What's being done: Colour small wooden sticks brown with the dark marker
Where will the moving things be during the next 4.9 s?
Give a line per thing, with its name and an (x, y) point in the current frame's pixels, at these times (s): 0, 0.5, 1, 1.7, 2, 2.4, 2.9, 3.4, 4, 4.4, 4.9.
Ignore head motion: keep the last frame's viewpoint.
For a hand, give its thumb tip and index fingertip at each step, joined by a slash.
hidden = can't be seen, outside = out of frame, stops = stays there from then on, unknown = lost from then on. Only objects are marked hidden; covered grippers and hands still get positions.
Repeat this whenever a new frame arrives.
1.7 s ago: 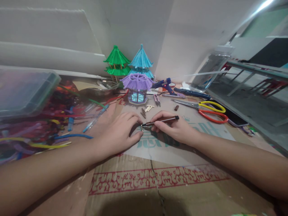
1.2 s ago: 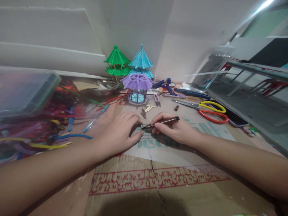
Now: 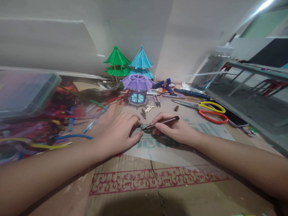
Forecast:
left hand: (141, 132)/(141, 128) (139, 131)/(140, 129) (141, 133)/(140, 128) (140, 133)/(139, 129) (140, 133)/(139, 129) (140, 133)/(139, 129) (140, 133)/(140, 129) (140, 132)/(139, 129) (140, 133)/(141, 127) (141, 133)/(141, 131) (143, 135)/(143, 135)
right hand: (153, 126)/(152, 127) (153, 126)/(152, 127) (153, 127)/(152, 128) (153, 127)/(153, 129) (152, 126)/(152, 127) (152, 125)/(152, 128) (152, 126)/(152, 128) (152, 127)/(153, 129) (152, 124)/(150, 123) (153, 122)/(151, 122) (154, 119)/(153, 121)

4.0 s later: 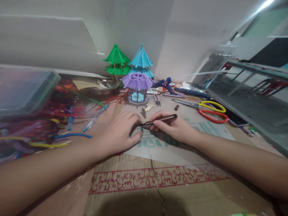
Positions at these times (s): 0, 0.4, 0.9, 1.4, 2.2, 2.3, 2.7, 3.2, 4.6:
left hand: (140, 132)/(141, 126) (142, 132)/(141, 130) (143, 134)/(143, 134) (143, 134)/(143, 134) (144, 134)/(141, 135) (144, 134)/(141, 135) (144, 134)/(142, 135) (144, 135)/(143, 134) (143, 137)/(146, 134)

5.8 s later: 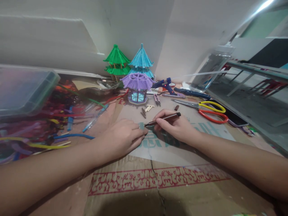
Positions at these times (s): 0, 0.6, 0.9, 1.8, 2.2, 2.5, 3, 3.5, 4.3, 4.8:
left hand: (144, 137)/(146, 134) (144, 135)/(145, 134) (144, 136)/(145, 134) (144, 136)/(145, 134) (144, 136)/(146, 134) (144, 136)/(146, 134) (143, 136)/(147, 133) (143, 134)/(146, 120) (143, 133)/(143, 128) (143, 133)/(142, 129)

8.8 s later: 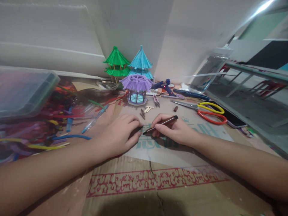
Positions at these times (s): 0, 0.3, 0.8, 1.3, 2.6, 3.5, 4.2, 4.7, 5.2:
dark brown marker: (161, 125) (161, 124) (163, 121) (162, 123) (167, 111) (165, 119) (167, 119) (164, 125) (162, 126)
left hand: (140, 132)/(141, 130) (140, 132)/(142, 130) (140, 132)/(141, 131) (138, 131)/(141, 130) (142, 135)/(142, 129) (140, 132)/(141, 123) (139, 131)/(145, 126) (139, 132)/(147, 132) (139, 132)/(147, 132)
right hand: (152, 127)/(153, 129) (152, 125)/(153, 128) (153, 123)/(151, 125) (151, 127)/(151, 127) (158, 110)/(157, 114) (156, 121)/(152, 121) (156, 119)/(158, 121) (152, 128)/(155, 129) (151, 130)/(154, 131)

